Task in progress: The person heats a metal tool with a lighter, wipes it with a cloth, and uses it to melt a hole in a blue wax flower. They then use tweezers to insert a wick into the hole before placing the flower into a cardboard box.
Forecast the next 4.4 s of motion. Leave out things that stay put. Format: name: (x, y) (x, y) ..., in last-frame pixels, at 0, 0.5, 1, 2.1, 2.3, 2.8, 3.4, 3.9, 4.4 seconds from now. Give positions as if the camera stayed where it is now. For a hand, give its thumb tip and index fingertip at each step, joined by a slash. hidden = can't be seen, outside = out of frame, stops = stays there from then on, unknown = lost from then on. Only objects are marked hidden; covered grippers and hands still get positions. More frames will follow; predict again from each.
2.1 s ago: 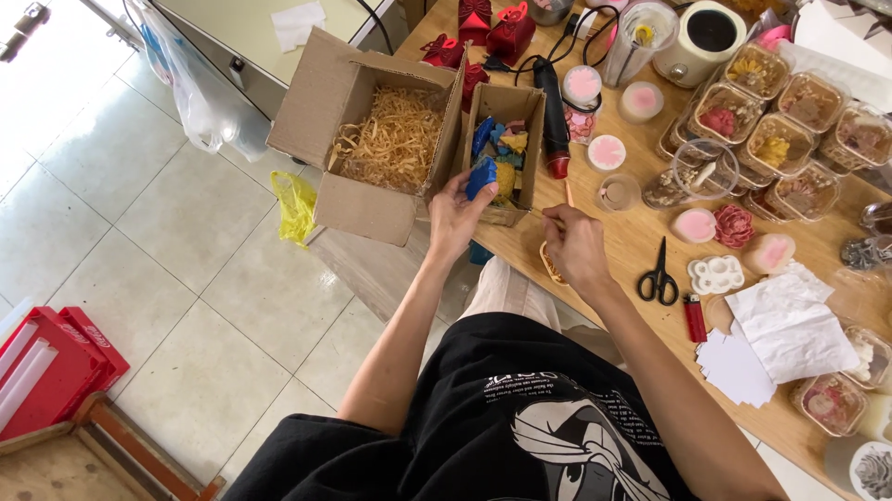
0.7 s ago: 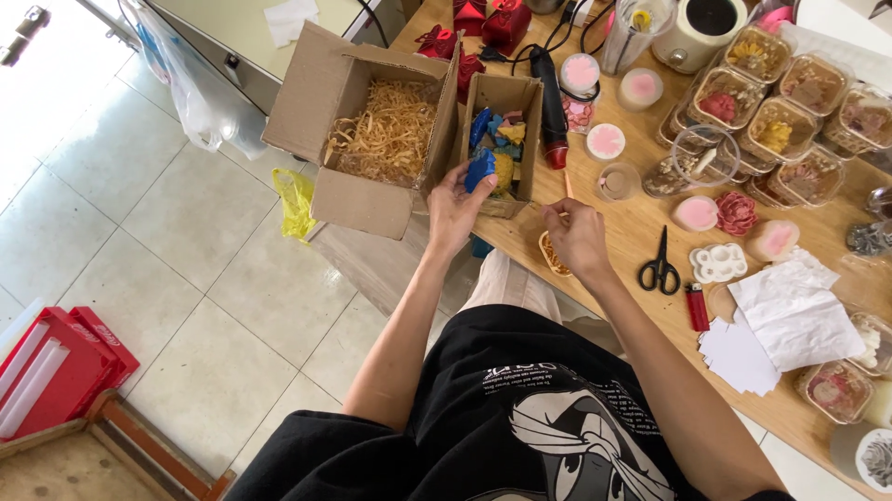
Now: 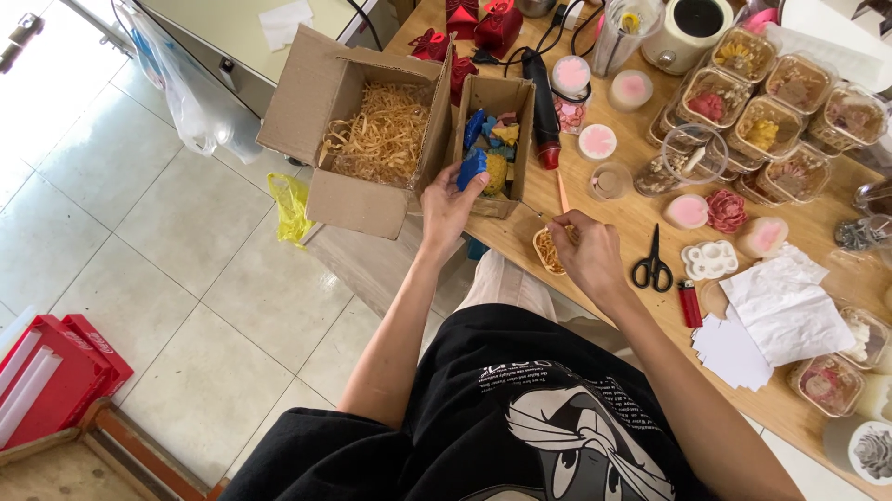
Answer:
blue wax flower: (471, 168) (474, 168) (472, 168) (473, 167) (473, 168) (473, 167) (471, 167) (551, 178) (597, 194)
wooden-handled metal awl: (560, 225) (557, 217) (554, 237) (549, 236) (557, 241) (566, 236) (572, 238) (732, 235) (757, 258)
left hand: (486, 176)/(465, 163) (489, 176)/(468, 165) (487, 176)/(464, 163) (488, 176)/(464, 163) (486, 175)/(463, 164) (487, 175)/(464, 162) (485, 174)/(462, 163) (515, 174)/(574, 176) (562, 187)/(617, 185)
right hand: (555, 225)/(557, 225) (550, 219)/(556, 212) (553, 236)/(552, 225) (556, 253)/(543, 235) (565, 258)/(550, 238) (558, 236)/(561, 230) (584, 234)/(561, 243) (722, 242)/(727, 220) (751, 258)/(749, 248)

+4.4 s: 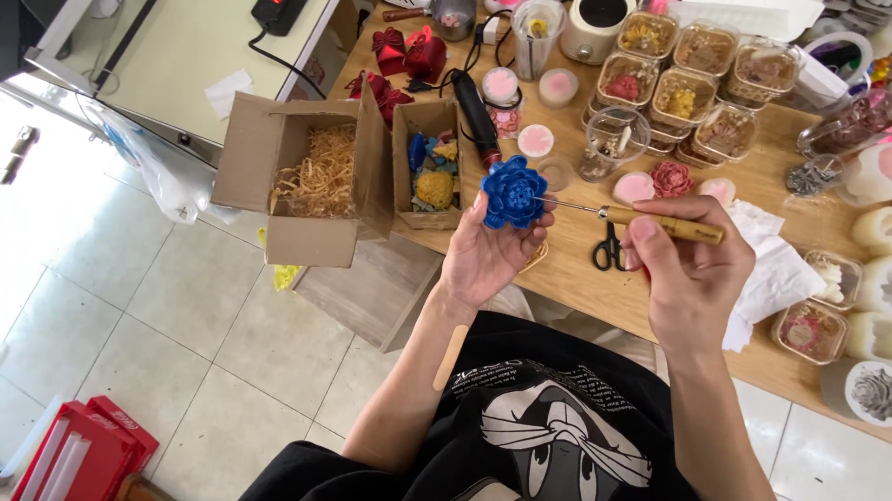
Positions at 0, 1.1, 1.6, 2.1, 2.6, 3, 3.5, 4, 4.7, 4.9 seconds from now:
blue wax flower: (513, 192) (508, 195) (495, 189) (441, 187) (436, 190) (447, 195) (461, 196) (461, 199) (458, 199) (454, 194)
wooden-handled metal awl: (652, 223) (576, 208) (567, 199) (558, 185) (491, 197) (475, 195) (491, 185) (493, 190) (485, 191) (497, 182)
left hand: (476, 192)/(531, 180) (482, 206)/(522, 195) (475, 204)/(506, 187) (459, 206)/(417, 156) (448, 209)/(411, 162) (456, 220)/(425, 167) (461, 221)/(436, 166) (463, 224)/(438, 169) (462, 225)/(435, 170) (457, 218)/(429, 164)
right hand: (646, 224)/(645, 215) (556, 209)/(556, 199) (552, 198)/(550, 191) (541, 184)/(540, 177) (471, 198)/(470, 187) (455, 200)/(454, 190) (468, 190)/(467, 185) (471, 195)/(470, 188) (467, 194)/(470, 186) (474, 183)/(476, 177)

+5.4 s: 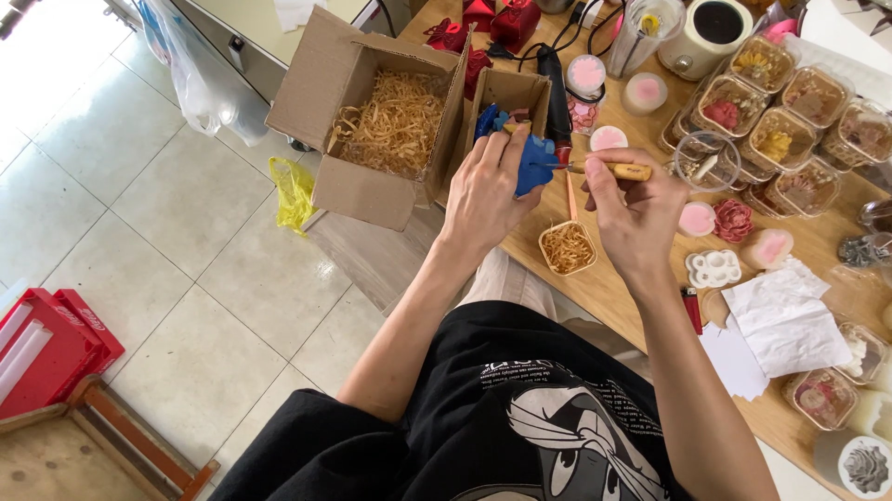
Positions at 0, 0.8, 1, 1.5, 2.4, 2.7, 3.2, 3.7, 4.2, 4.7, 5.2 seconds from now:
blue wax flower: (535, 164) (486, 167) (487, 165) (487, 160) (491, 160) (489, 159) (563, 200) (641, 259) (712, 298) (640, 299) (665, 297)
wooden-handled metal awl: (616, 170) (553, 205) (557, 211) (559, 222) (564, 218) (582, 227) (625, 263) (660, 248) stops
left hand: (535, 188)/(519, 128) (500, 178)/(477, 157) (499, 177)/(479, 158) (498, 172)/(479, 156) (501, 171)/(482, 156) (496, 171)/(482, 157) (534, 201)/(557, 197) (614, 243)/(624, 255) (675, 268)/(676, 291) (565, 250)/(567, 251) (569, 235)/(572, 239)
right hand: (591, 163)/(590, 160) (555, 204)/(552, 205) (549, 206)/(551, 209) (561, 225)/(561, 220) (565, 211)/(563, 223) (580, 226)/(575, 238) (629, 281)/(642, 270) (653, 308)/(699, 267) (670, 319)/(731, 286) (615, 312)/(647, 290) (672, 289)/(678, 299)

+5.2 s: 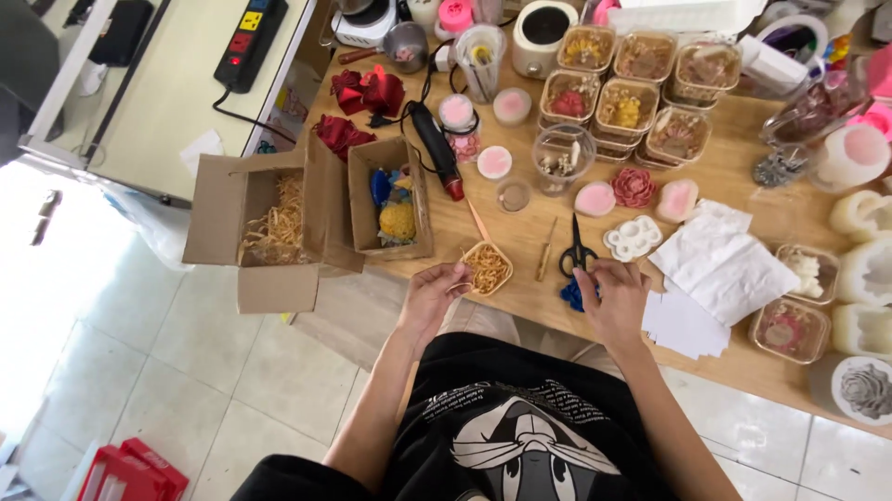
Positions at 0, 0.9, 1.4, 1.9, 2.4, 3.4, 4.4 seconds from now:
white translucent rectangular mold: (771, 64) (771, 64) (771, 64) (771, 64) (711, 77) (754, 41) (829, 1)
left hand: (457, 268)/(465, 269) (460, 259)/(468, 244) (493, 224)/(568, 228) (510, 155)/(546, 161) (750, 17)/(746, 28) (696, 75)/(696, 80) (702, 108)/(708, 103)
right hand: (578, 274)/(589, 280) (578, 247)/(579, 256) (531, 272)/(535, 228) (783, 116)/(789, 101) (725, 91)/(730, 82) (753, 66)/(765, 59) (827, 43)/(836, 26)

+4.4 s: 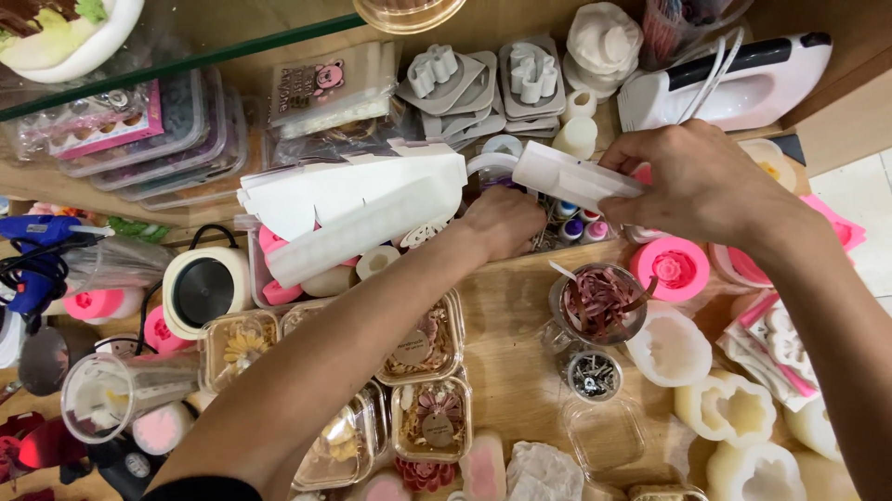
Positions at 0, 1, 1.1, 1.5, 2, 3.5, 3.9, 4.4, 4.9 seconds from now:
white translucent rectangular mold: (574, 178) (573, 178) (574, 178) (572, 177) (488, 264) (474, 312) stops
short candle wick: hidden hidden hidden hidden (460, 367) hidden hidden outside outside
left hand: (524, 243)/(530, 231) (540, 231)/(528, 209) (539, 227)/(531, 208) (511, 225)/(506, 223) (452, 390)/(461, 341) outside outside outside outside
right hand: (605, 214)/(610, 173) (607, 214)/(607, 170) (605, 215)/(608, 168) (602, 216)/(603, 173) (505, 286)/(493, 269) outside outside outside outside

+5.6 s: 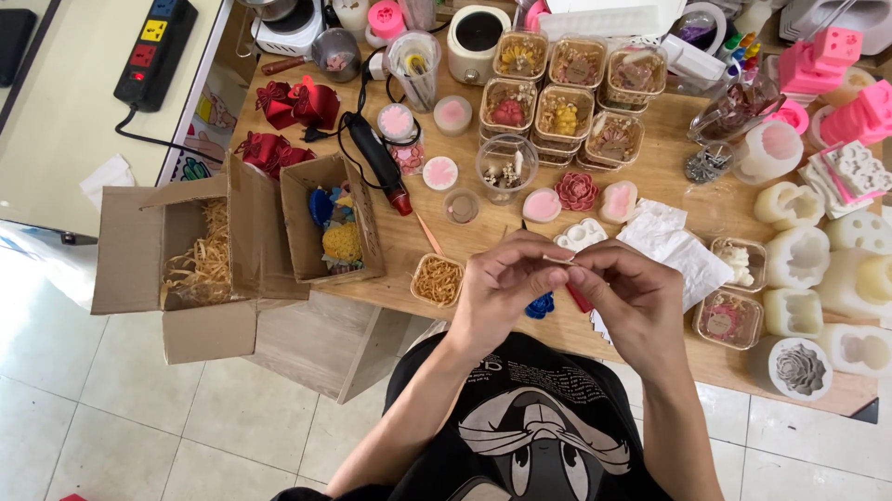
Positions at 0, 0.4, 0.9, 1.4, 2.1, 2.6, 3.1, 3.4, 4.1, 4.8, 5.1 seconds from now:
blue wax flower: (539, 302) (539, 302) (539, 302) (539, 302) (539, 302) (539, 302) (539, 302) (539, 302) (539, 302) (535, 308) (532, 268)
short candle wick: (559, 259) (604, 261) (570, 267) (557, 268) (551, 277) (560, 276) (558, 270) (563, 265) (611, 261) (685, 266) (672, 260)
left hand: (557, 274)/(565, 253) (542, 255)/(547, 246) (490, 224)/(506, 228) (541, 254)/(546, 248) (546, 268)/(547, 270) (507, 233)/(525, 236) (551, 260)/(547, 266) (556, 259)/(540, 272) (548, 244)/(550, 271) (532, 330)/(553, 288) (541, 271)/(524, 238)
right hand: (575, 272)/(570, 267) (603, 267)/(614, 298) (581, 269)/(579, 265) (569, 275)/(569, 274) (556, 286)/(556, 283) (574, 275)/(563, 284) (571, 272)/(557, 284) (566, 275)/(562, 272) (622, 270)/(619, 262) (692, 276)/(687, 272) (677, 270)/(675, 262)

